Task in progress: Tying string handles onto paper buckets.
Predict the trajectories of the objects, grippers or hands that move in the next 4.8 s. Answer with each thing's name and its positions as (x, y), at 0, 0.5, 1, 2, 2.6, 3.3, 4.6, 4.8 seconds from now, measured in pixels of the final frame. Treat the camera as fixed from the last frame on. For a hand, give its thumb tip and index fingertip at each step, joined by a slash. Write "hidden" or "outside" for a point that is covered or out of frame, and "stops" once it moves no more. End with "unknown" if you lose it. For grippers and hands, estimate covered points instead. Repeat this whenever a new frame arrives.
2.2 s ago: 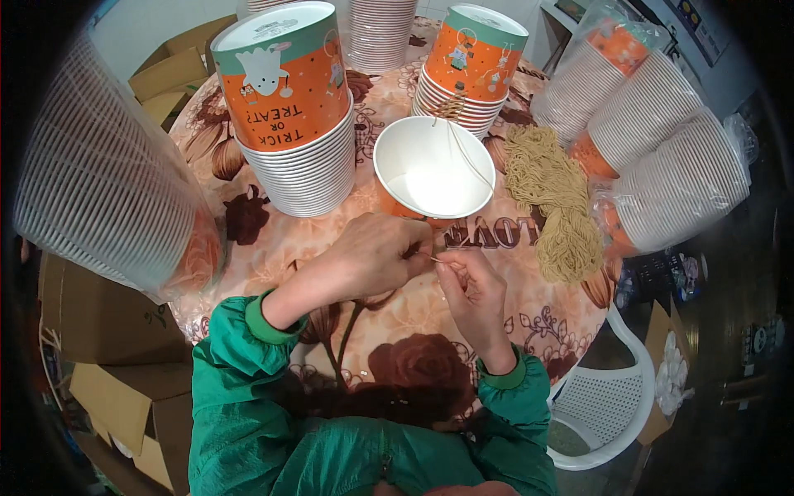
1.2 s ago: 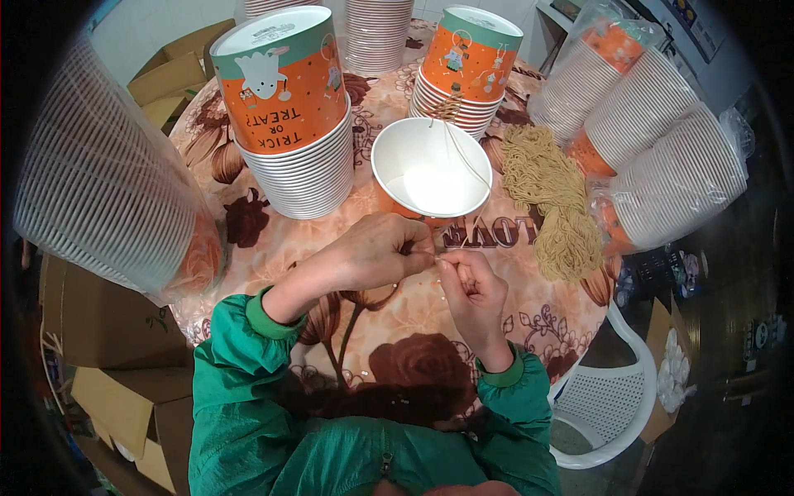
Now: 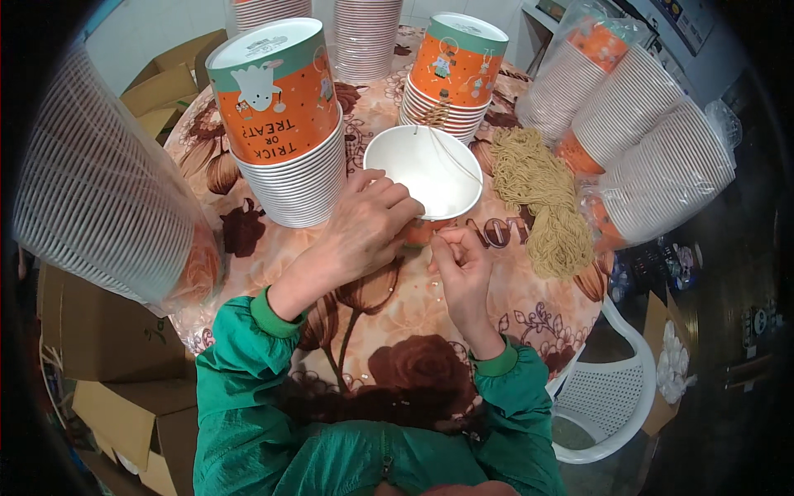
orange Halloween paper bucket: (422, 181) (414, 190) (412, 192) (410, 194) (412, 192) (413, 194) (420, 176) (420, 176)
piece of tan twine: (462, 167) (452, 173) (452, 174) (453, 174) (465, 180) (463, 195) (458, 197) (467, 194)
left hand: (403, 234)/(418, 213) (423, 245)/(431, 227) (427, 240)/(430, 221) (429, 217)/(427, 216) (402, 236)/(401, 231) (413, 267)/(413, 258) (415, 233)/(416, 233) (414, 236)/(413, 235)
right hand: (435, 240)/(439, 244) (441, 239)/(444, 243) (440, 240)/(442, 245) (440, 242)/(440, 245) (459, 255)/(462, 253) (431, 264)/(433, 266) (418, 260)/(426, 256) (427, 257)/(433, 250)

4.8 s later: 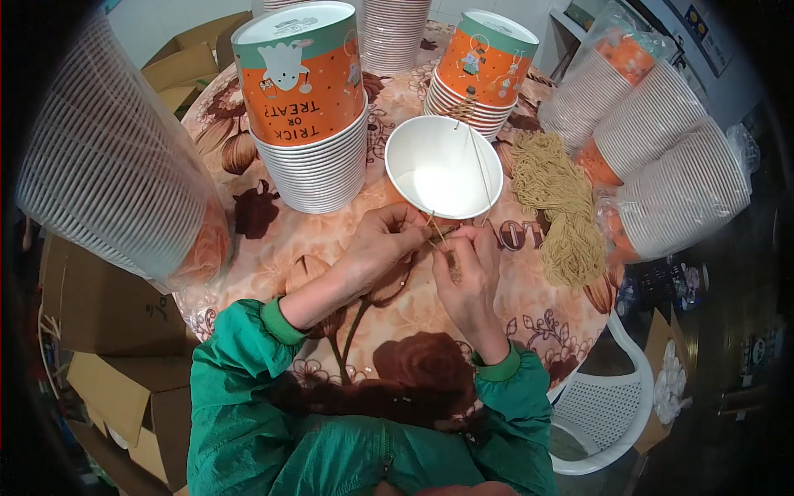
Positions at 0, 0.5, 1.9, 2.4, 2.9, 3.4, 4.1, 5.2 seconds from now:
piece of tan twine: (486, 193) (492, 190) (460, 194) (454, 190) (450, 188) (447, 193) (454, 204) (444, 196)
left hand: (430, 232)/(428, 231) (424, 236)/(421, 237) (428, 223)/(425, 221) (427, 222)/(425, 217) (423, 223)/(424, 216) (430, 224)/(429, 224) (431, 245)/(427, 245) (410, 230)/(405, 228)
right hand: (440, 254)/(447, 248) (472, 248)/(474, 241) (450, 247)/(459, 230) (441, 235)/(446, 223) (438, 229)/(438, 225) (433, 246)/(435, 243) (434, 262)/(435, 256) (426, 239)/(427, 231)

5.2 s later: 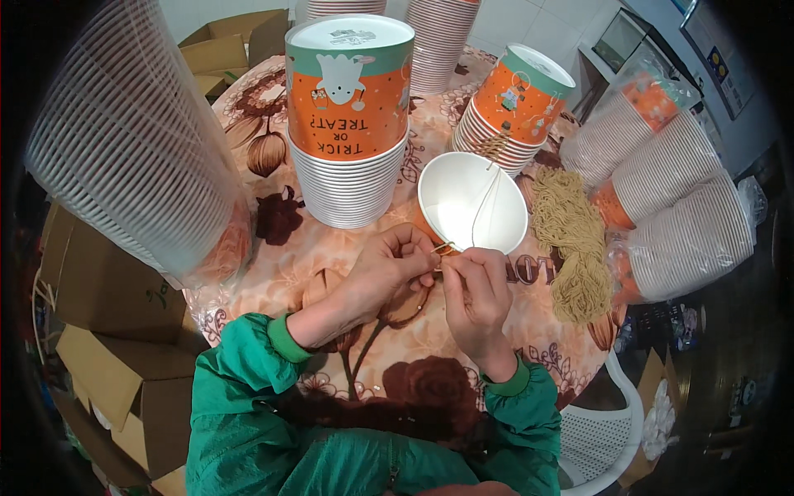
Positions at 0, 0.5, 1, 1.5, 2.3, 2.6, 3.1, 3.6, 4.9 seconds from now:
left hand: (437, 257)/(432, 254) (435, 260)/(431, 254) (433, 257)/(428, 252) (435, 255)/(439, 239) (433, 262)/(429, 261) (438, 270)/(438, 267) (438, 269)/(443, 270) (438, 272)/(446, 275) (453, 261)/(448, 270)
right hand: (452, 267)/(454, 260) (445, 254)/(447, 243) (448, 252)/(456, 232) (449, 254)/(459, 230) (462, 269)/(465, 257) (455, 281)/(457, 273) (451, 284)/(459, 270) (461, 281)/(454, 272) (462, 288)/(461, 282)

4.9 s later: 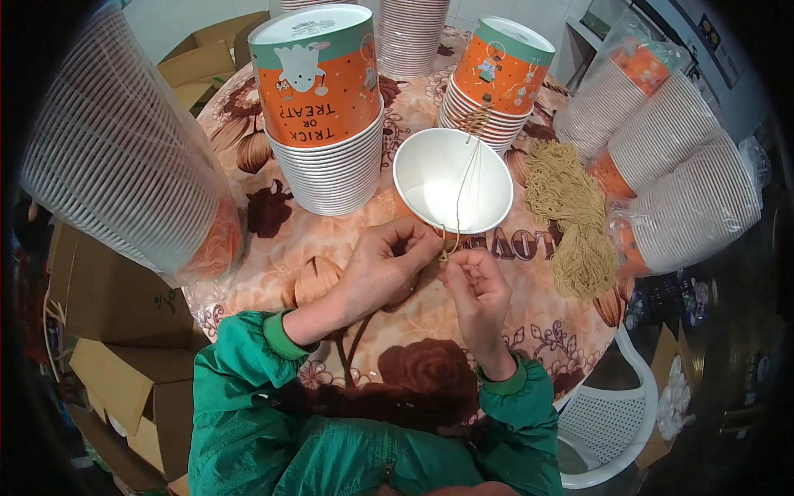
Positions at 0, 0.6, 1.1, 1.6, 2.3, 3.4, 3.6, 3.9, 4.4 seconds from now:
piece of tan twine: (458, 210) (458, 208) (456, 210) (452, 211) (464, 213) (478, 216) stops
left hand: (437, 236)/(435, 246) (420, 233)/(425, 237) (428, 242)/(431, 247) (416, 231)/(419, 236) (419, 231)/(420, 238) (415, 229)/(417, 233) (414, 229)/(416, 232) (413, 226)/(416, 229) (411, 222)/(417, 227)
right hand: (452, 265)/(451, 258) (445, 266)/(450, 250) (432, 268)/(436, 260) (434, 261)/(439, 252) (444, 259)/(444, 251) stops

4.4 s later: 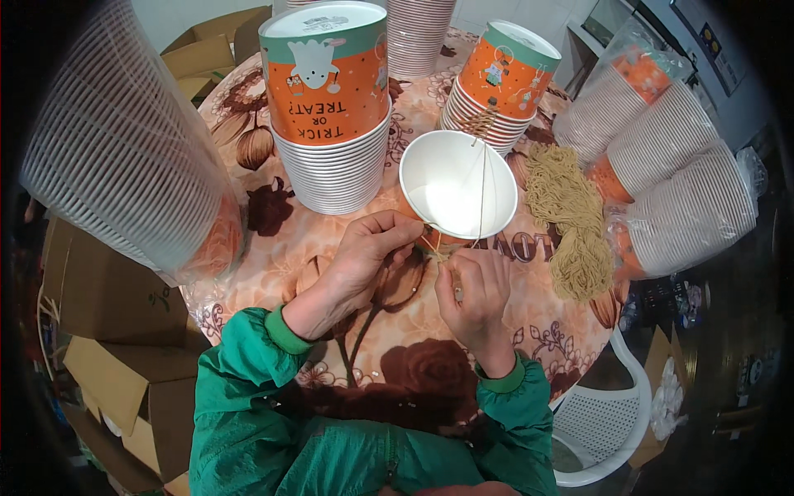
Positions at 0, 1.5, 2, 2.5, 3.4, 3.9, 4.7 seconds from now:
orange Halloween paper bucket: (455, 190) (455, 190) (455, 190) (455, 190) (455, 190) (475, 197) (466, 194)
piece of tan twine: (481, 218) (481, 218) (482, 217) (477, 218) (481, 229) (495, 237) (492, 225)
left hand: (417, 223)/(422, 228) (417, 224)/(420, 228) (424, 251)/(426, 240) (439, 279)/(447, 259) (424, 264)/(434, 247) (423, 252)/(437, 234) (411, 239)/(433, 215)
right hand: (449, 266)/(454, 263) (448, 269)/(455, 261) (458, 269)/(463, 257) (459, 275)/(464, 263) (464, 286)/(465, 283) (457, 285)/(459, 279) (457, 271)/(456, 264)

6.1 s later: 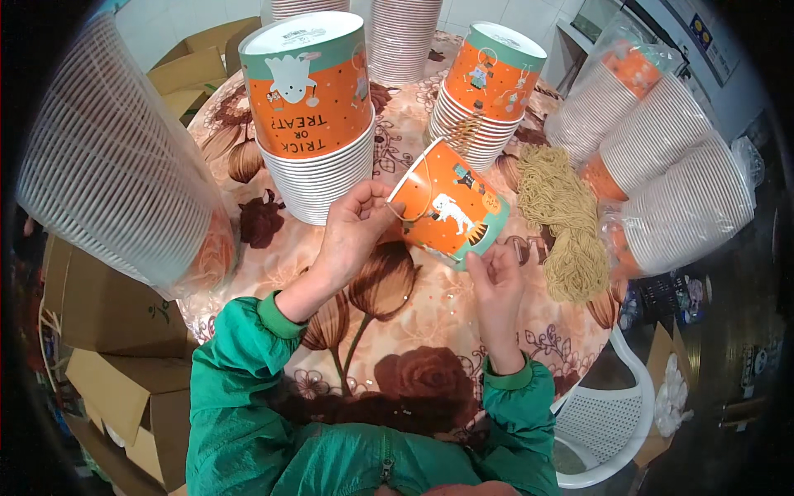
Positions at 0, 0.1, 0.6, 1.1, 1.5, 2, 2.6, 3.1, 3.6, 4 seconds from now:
orange Halloween paper bucket: (448, 203) (449, 210) (446, 200) (432, 208) (462, 210) (444, 206) (448, 210) (464, 209) (440, 194) (437, 208)
piece of tan twine: (427, 202) (438, 157) hidden hidden hidden (395, 253) (403, 210) (417, 197) hidden hidden
left hand: (401, 204)/(399, 196) (405, 213)/(404, 201) (401, 210)/(407, 207) (387, 195)/(393, 198) (420, 245)/(429, 225) (405, 220)/(411, 212) (405, 219)/(410, 213) (418, 251)/(424, 239) (393, 216)/(402, 203) (368, 197)/(387, 190)
right hand: (468, 256)/(477, 250) (484, 249)/(490, 248) (483, 259)/(499, 227) (478, 259)/(489, 249) (502, 249)/(510, 241) (482, 258)/(496, 237) (490, 257)/(502, 247) (503, 251)/(514, 238) (493, 247)/(515, 224) (486, 246)/(470, 239)

